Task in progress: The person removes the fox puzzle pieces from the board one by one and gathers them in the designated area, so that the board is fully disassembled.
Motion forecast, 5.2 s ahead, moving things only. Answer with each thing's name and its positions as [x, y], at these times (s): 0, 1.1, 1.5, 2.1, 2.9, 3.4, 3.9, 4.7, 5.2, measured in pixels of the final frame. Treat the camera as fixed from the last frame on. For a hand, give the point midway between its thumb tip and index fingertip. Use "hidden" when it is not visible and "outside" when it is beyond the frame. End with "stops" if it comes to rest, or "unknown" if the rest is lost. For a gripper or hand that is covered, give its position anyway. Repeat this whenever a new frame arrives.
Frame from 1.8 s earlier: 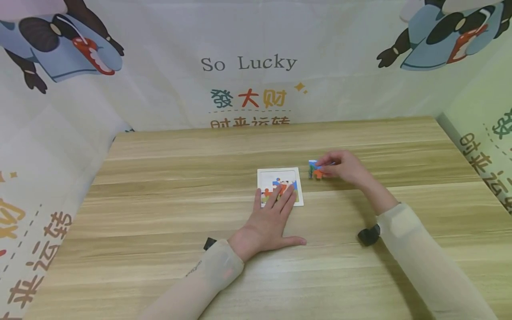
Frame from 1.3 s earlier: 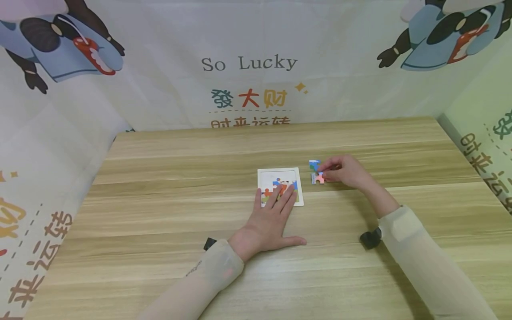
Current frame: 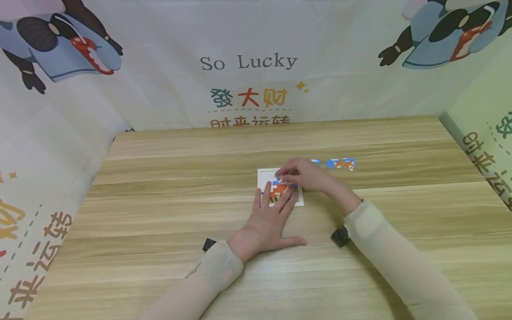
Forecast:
orange and blue fox body puzzle piece: [278, 187] [281, 180] [290, 173] [313, 174] [334, 178] stops
right hand: [272, 176] [273, 172] [282, 167] [303, 165] [323, 169] [324, 170] [327, 168] [306, 166] [283, 175]

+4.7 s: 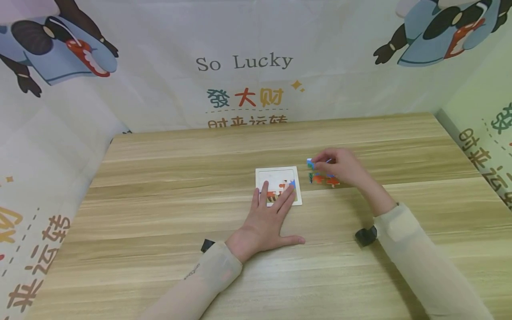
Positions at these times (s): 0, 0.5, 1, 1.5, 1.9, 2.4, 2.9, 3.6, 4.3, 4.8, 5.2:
white, orange and blue puzzle piece: [288, 184] [288, 184] [288, 185] [288, 184] [287, 184] [294, 166] [330, 169] [351, 178] stops
right hand: [304, 165] [281, 174] [279, 180] [278, 178] [279, 177] [286, 162] [318, 162] [336, 172] [337, 169] [320, 165] [287, 168]

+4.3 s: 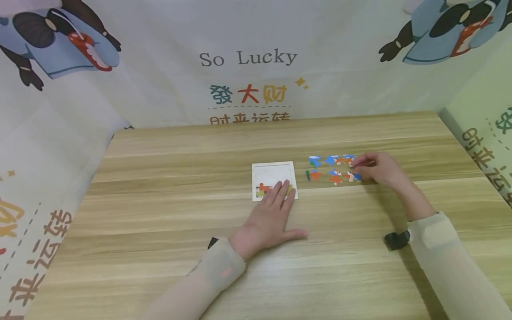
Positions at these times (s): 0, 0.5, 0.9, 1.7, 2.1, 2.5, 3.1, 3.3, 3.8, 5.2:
olive green and orange corner puzzle piece: [262, 190] [262, 190] [262, 190] [261, 189] [261, 187] [262, 176] [307, 173] [314, 180] [318, 189] [319, 191]
right hand: [339, 167] [323, 163] [290, 166] [255, 184] [253, 182] [256, 170] [295, 165] [302, 172] [305, 181] [271, 175]

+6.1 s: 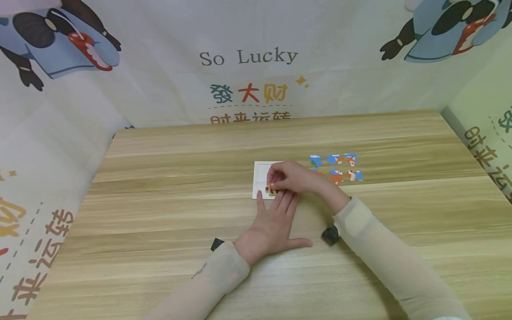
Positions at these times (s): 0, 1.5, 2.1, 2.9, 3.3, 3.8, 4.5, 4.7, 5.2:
fox legs puzzle piece: [274, 189] [333, 181] [340, 190] stops
right hand: [264, 184] [318, 175] [326, 183] [321, 173] [296, 173] [281, 180] [282, 183] [284, 178] unknown

